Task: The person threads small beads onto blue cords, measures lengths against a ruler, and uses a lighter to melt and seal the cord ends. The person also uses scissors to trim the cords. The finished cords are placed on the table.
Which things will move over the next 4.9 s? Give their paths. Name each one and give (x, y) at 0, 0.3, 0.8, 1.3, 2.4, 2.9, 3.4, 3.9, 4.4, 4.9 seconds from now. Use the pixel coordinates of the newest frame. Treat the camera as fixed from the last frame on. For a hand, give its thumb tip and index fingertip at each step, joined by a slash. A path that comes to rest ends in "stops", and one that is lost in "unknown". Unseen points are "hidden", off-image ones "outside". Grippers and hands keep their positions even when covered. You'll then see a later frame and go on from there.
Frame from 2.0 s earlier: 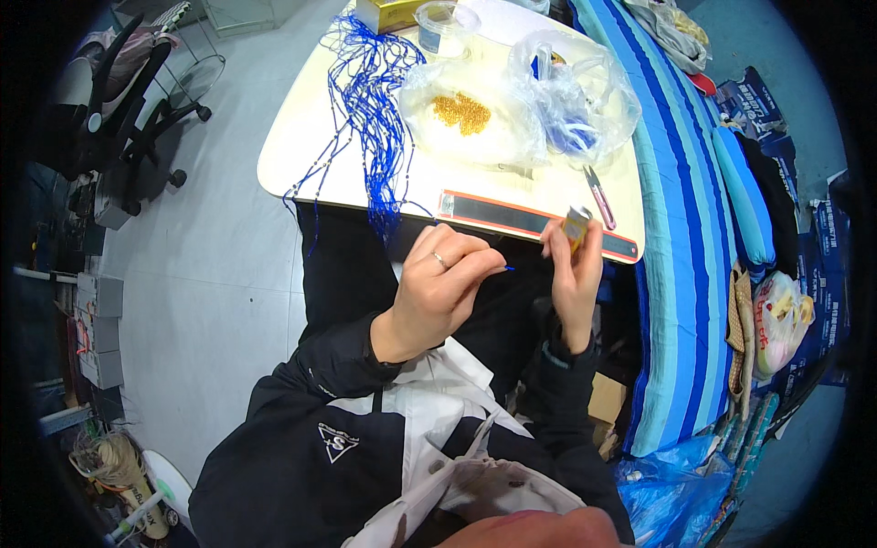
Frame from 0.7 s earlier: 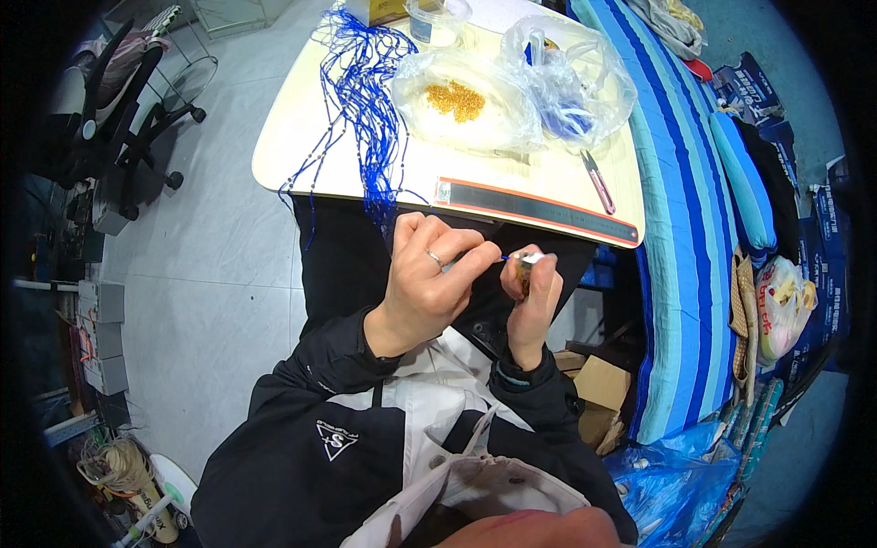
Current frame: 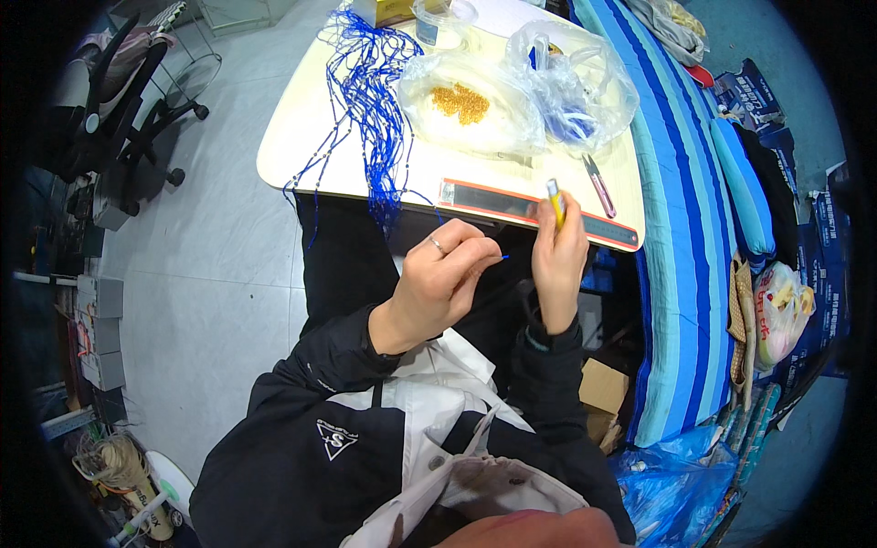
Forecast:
yellow lighter: (556, 204) (552, 183) stops
blue beaded cord: (502, 258) (409, 242) (406, 236) (391, 237) (300, 253) (318, 243) stops
blue beaded cord: hidden hidden hidden hidden hidden (369, 163) (383, 158) (426, 198) (483, 254) (472, 225)
left hand: (488, 258)/(496, 251) (466, 293)/(489, 285) (439, 364)/(431, 340) (379, 223)/(400, 223) (297, 177)/(299, 184) (359, 168)/(359, 161) (369, 161)/(370, 152) (339, 137)/(340, 133) (478, 232)/(483, 218) (402, 199)/(404, 196)
right hand: (544, 202)/(556, 199) (524, 223)/(517, 220) (424, 236)/(402, 251) (414, 242)/(389, 262) (353, 329)/(350, 317) (631, 407)/(445, 504) (392, 176)/(386, 160) (491, 254)/(478, 267) (521, 226)/(479, 247) (549, 248)/(538, 266)

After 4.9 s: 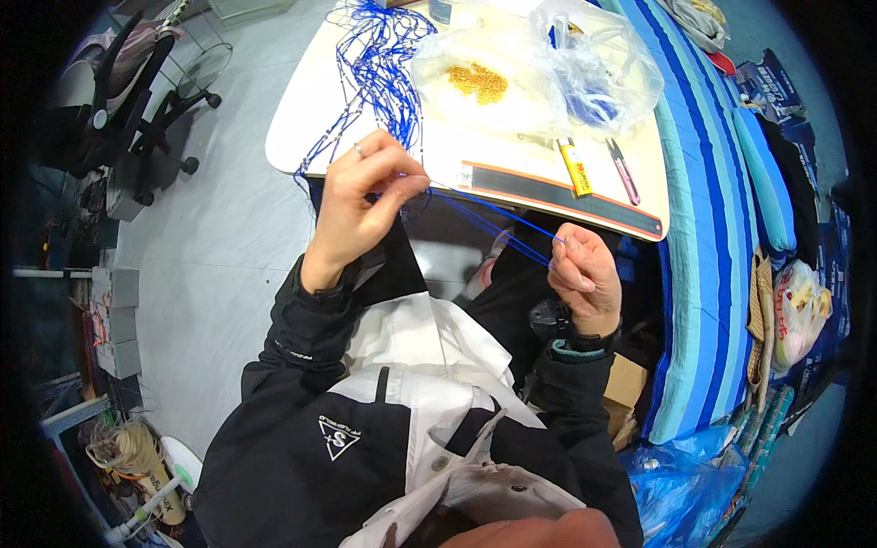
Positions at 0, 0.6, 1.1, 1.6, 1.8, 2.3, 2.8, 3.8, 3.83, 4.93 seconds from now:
blue beaded cord: (491, 210) (492, 201) (533, 236) (526, 225) (523, 226) (534, 214) (448, 199) (526, 246) (535, 259) (531, 259)
left hand: (416, 182)/(418, 178) (426, 178)/(425, 174) (523, 243)/(524, 224) (504, 228)/(506, 219) (503, 227)/(502, 222) (472, 237)/(470, 193) (439, 195)/(439, 195) (497, 214)/(495, 184) (516, 228)/(515, 199) (522, 270)/(519, 263)
right hand: (571, 235)/(559, 254) (556, 226)/(546, 224) (544, 220)/(528, 211) (542, 220)/(521, 214) (536, 221)/(518, 221) (625, 230)/(617, 237) (677, 461)/(499, 501) (555, 263)/(545, 272) (551, 263)/(542, 272) (521, 258)/(528, 251)

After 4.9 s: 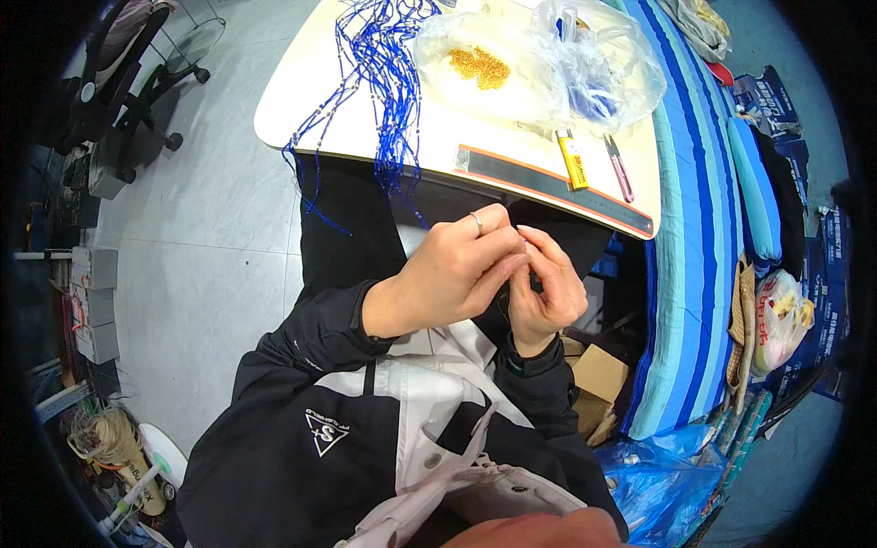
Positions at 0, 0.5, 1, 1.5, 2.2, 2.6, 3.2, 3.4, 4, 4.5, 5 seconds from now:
blue beaded cord: (526, 249) (524, 255) (516, 251) (518, 245) (515, 245) (510, 239) (512, 199) (512, 195) stops
left hand: (517, 260)/(515, 253) (505, 255)/(498, 249) (501, 249)/(497, 247) (486, 225)/(485, 229) (475, 224)/(477, 227) (488, 239)/(499, 231) (441, 180)/(449, 168) (433, 176)/(441, 164) (432, 174)/(436, 167) (426, 171)/(430, 166) (424, 171)/(429, 165)
right hand: (515, 248)/(523, 241) (504, 257)/(523, 258) (511, 257)/(524, 252) (557, 252)/(525, 257) (539, 252)/(536, 263) (520, 251)/(523, 222) (582, 226)/(585, 223) (589, 225)/(595, 220) (593, 217)/(598, 217) stops

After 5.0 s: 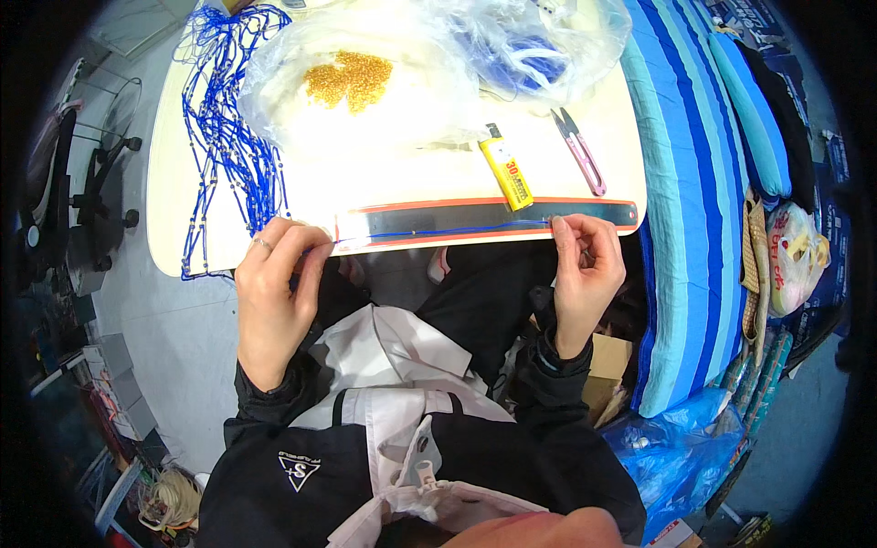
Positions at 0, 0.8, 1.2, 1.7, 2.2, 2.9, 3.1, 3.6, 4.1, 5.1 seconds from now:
blue beaded cord: (432, 232) (436, 230) (435, 229) (429, 230) (429, 230) (443, 263) (447, 268) (435, 290) (339, 295) (328, 325)
left hand: (318, 248)/(318, 244) (323, 247)/(322, 240) (325, 249)/(324, 242) (316, 248)/(316, 245) (315, 247)/(314, 244) (299, 281)/(299, 283) (297, 281)/(297, 283) (353, 316)/(340, 311) (242, 266)/(239, 274) (221, 267)/(230, 277)
right hand: (558, 221)/(565, 223) (558, 218)/(562, 221) (556, 217)/(562, 219) (554, 218)/(561, 223) (549, 222)/(558, 222) (582, 266)/(579, 270) (598, 276)/(587, 281) (538, 285)/(537, 277) (427, 319)/(425, 344) (411, 355)/(384, 381)

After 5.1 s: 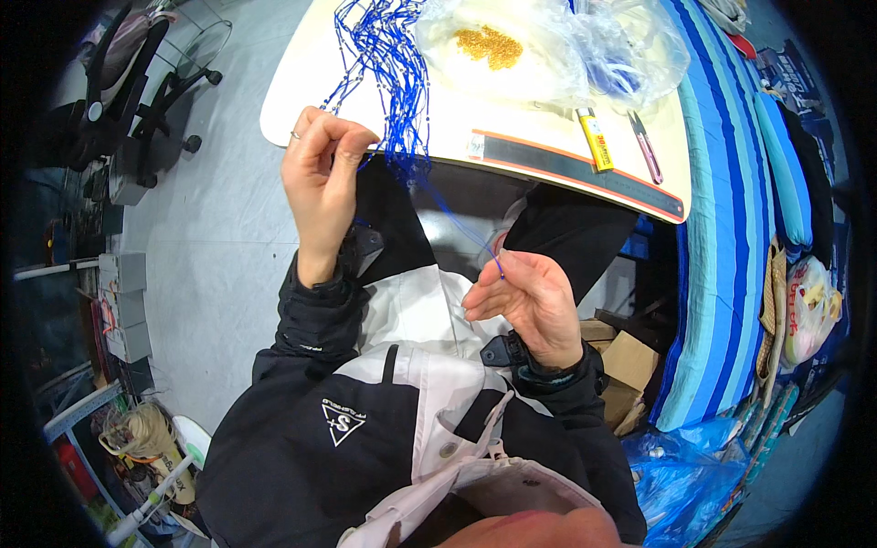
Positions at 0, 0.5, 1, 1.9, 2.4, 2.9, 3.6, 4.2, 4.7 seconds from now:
blue beaded cord: (445, 210) (314, 194) hidden hidden hidden (350, 214) stops
blue beaded cord: hidden hidden (418, 145) (457, 154) (507, 168) (563, 235) (555, 241) (551, 229) (546, 244)
left hand: (362, 131)/(362, 146) (286, 200)/(288, 214) (401, 151)/(402, 136) (407, 126)/(410, 123) (420, 139)/(416, 130) (553, 234)/(567, 203) (532, 237)/(530, 232) (537, 243)/(536, 237) (534, 253)/(532, 244)
right hand: (511, 257)/(476, 283) (658, 430)/(456, 485) (436, 179)/(440, 158) (502, 172)/(495, 176) (594, 207)/(586, 212) (577, 237)/(560, 257) (589, 245)/(569, 250) (552, 235)/(547, 227) (529, 250)/(539, 245)

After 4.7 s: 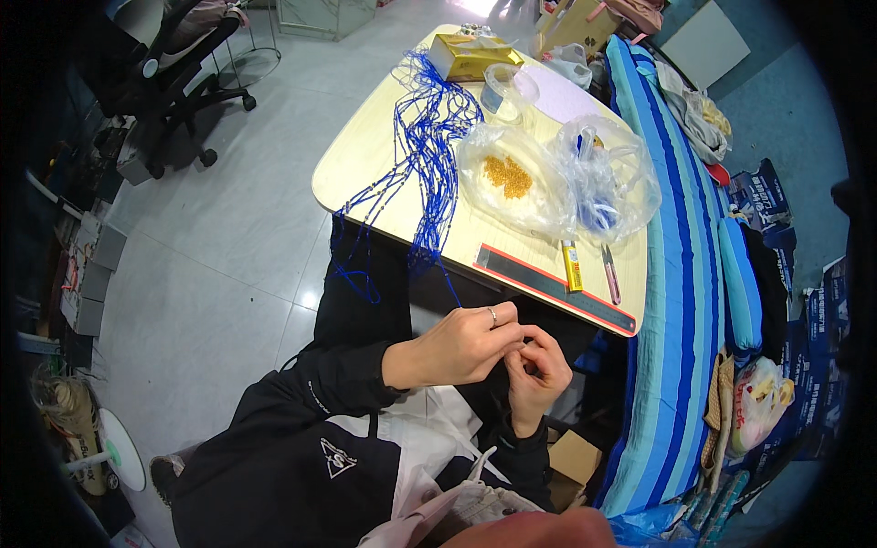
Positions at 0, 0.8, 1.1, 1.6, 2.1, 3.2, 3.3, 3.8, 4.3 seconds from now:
blue beaded cord: (522, 341) (520, 350) (520, 353) (519, 348) (522, 350) (519, 288) stops
left hand: (513, 347)/(513, 339) (502, 348)/(517, 343) (503, 346)/(512, 338) (506, 342)/(510, 333) (501, 349)/(513, 335) (459, 264)/(471, 256) stops
right hand: (506, 345)/(515, 342) (493, 360)/(517, 361) (500, 358)/(528, 356) (506, 351)/(529, 346) (522, 354)/(537, 347) (573, 319)/(577, 317) (573, 315)/(577, 312) stops

